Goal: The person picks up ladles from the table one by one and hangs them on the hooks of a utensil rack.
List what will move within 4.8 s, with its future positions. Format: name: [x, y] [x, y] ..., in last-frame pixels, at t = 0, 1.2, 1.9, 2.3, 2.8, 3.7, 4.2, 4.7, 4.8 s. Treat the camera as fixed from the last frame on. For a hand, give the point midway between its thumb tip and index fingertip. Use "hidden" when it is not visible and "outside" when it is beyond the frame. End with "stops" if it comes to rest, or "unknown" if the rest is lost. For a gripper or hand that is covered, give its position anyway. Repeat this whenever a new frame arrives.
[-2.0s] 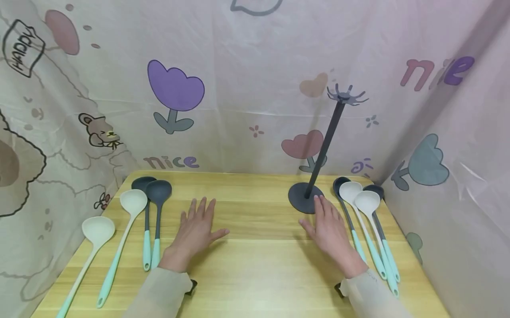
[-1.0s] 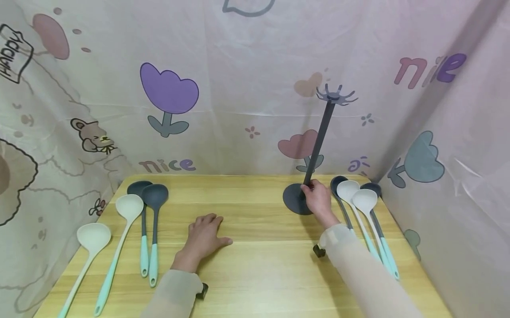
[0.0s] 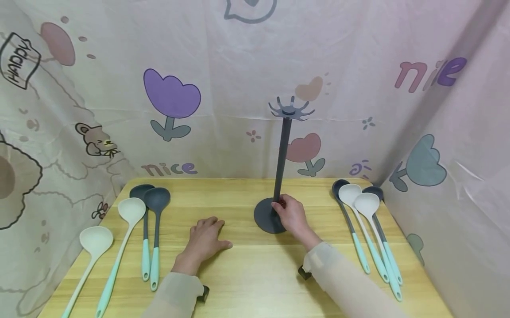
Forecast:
dark gray utensil rack: [280, 170] [266, 178] stops
dark ladle with mint handle: [351, 226] [351, 226] [351, 226] [351, 226] [351, 226] [347, 226] [342, 226] [337, 224] [336, 224]
left hand: [221, 235] [222, 233] [241, 211] [266, 191] stops
right hand: [269, 204] [255, 212] [283, 220] [313, 221] [345, 226] [350, 232] [342, 231] [337, 230] [335, 230]

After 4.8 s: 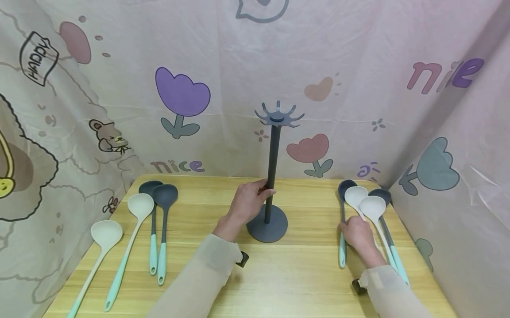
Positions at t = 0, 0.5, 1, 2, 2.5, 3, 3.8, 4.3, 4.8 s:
dark ladle with mint handle: [343, 225] [337, 224] [333, 219] [321, 202] [321, 199] [313, 196] [303, 186] [294, 187] [286, 187]
right hand: [342, 232] [335, 230] [327, 217] [312, 204] [311, 197] [307, 193] [296, 183] [286, 182] [278, 182]

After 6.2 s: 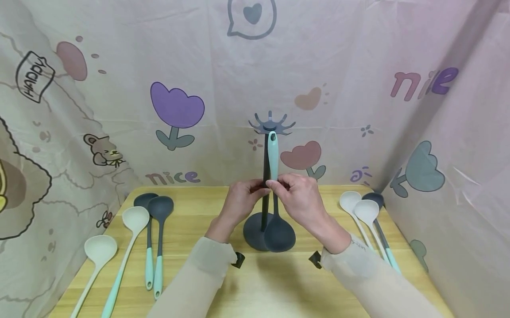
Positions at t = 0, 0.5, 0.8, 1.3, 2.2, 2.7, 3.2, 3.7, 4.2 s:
left hand: [264, 186] [264, 187] [263, 187] [263, 188] [262, 184] [247, 163] [253, 132] stops
right hand: [265, 186] [265, 184] [264, 184] [262, 185] [263, 184] [263, 185] [261, 185] [262, 186] [284, 198]

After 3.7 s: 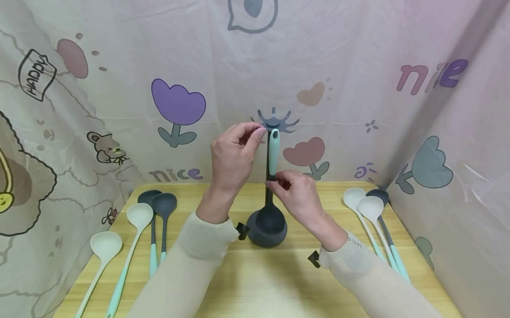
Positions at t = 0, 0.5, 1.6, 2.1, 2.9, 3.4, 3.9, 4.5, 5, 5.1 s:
white ladle with mint handle: [369, 236] [369, 236] [369, 236] [367, 234] [348, 229] [338, 225] [326, 209] [321, 201] [312, 195] [310, 192]
right hand: [265, 183] [287, 195] [374, 247] [376, 247] [349, 242] [331, 229] [316, 213] [314, 196] [308, 189] [307, 184]

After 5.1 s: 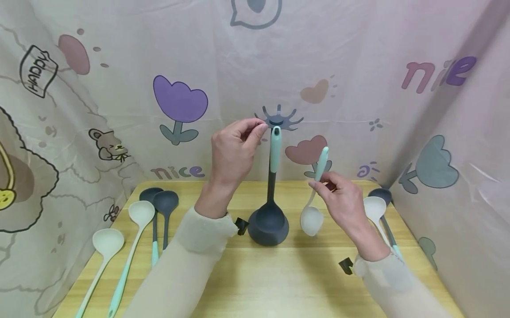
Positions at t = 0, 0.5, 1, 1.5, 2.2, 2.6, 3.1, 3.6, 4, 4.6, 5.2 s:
white ladle with mint handle: [314, 192] [308, 185] [308, 187] [306, 190] [302, 189] [298, 186] [295, 183] [291, 181] stops
right hand: [310, 184] [301, 174] [298, 173] [294, 174] [290, 174] [288, 174] [285, 172] [282, 169] [282, 170] [283, 170] [305, 187]

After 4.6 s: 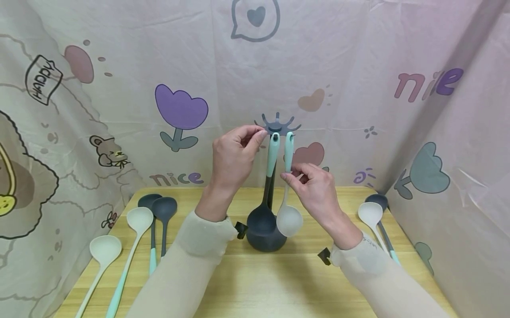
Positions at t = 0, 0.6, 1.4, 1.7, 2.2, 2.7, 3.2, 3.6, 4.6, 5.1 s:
white ladle with mint handle: [383, 246] [383, 246] [383, 246] [383, 246] [381, 247] [378, 248] [367, 246] [355, 235] [333, 213] [328, 207]
right hand: [281, 175] [302, 192] [362, 239] [385, 252] [388, 256] [385, 260] [372, 251] [350, 239] [323, 215] [320, 207]

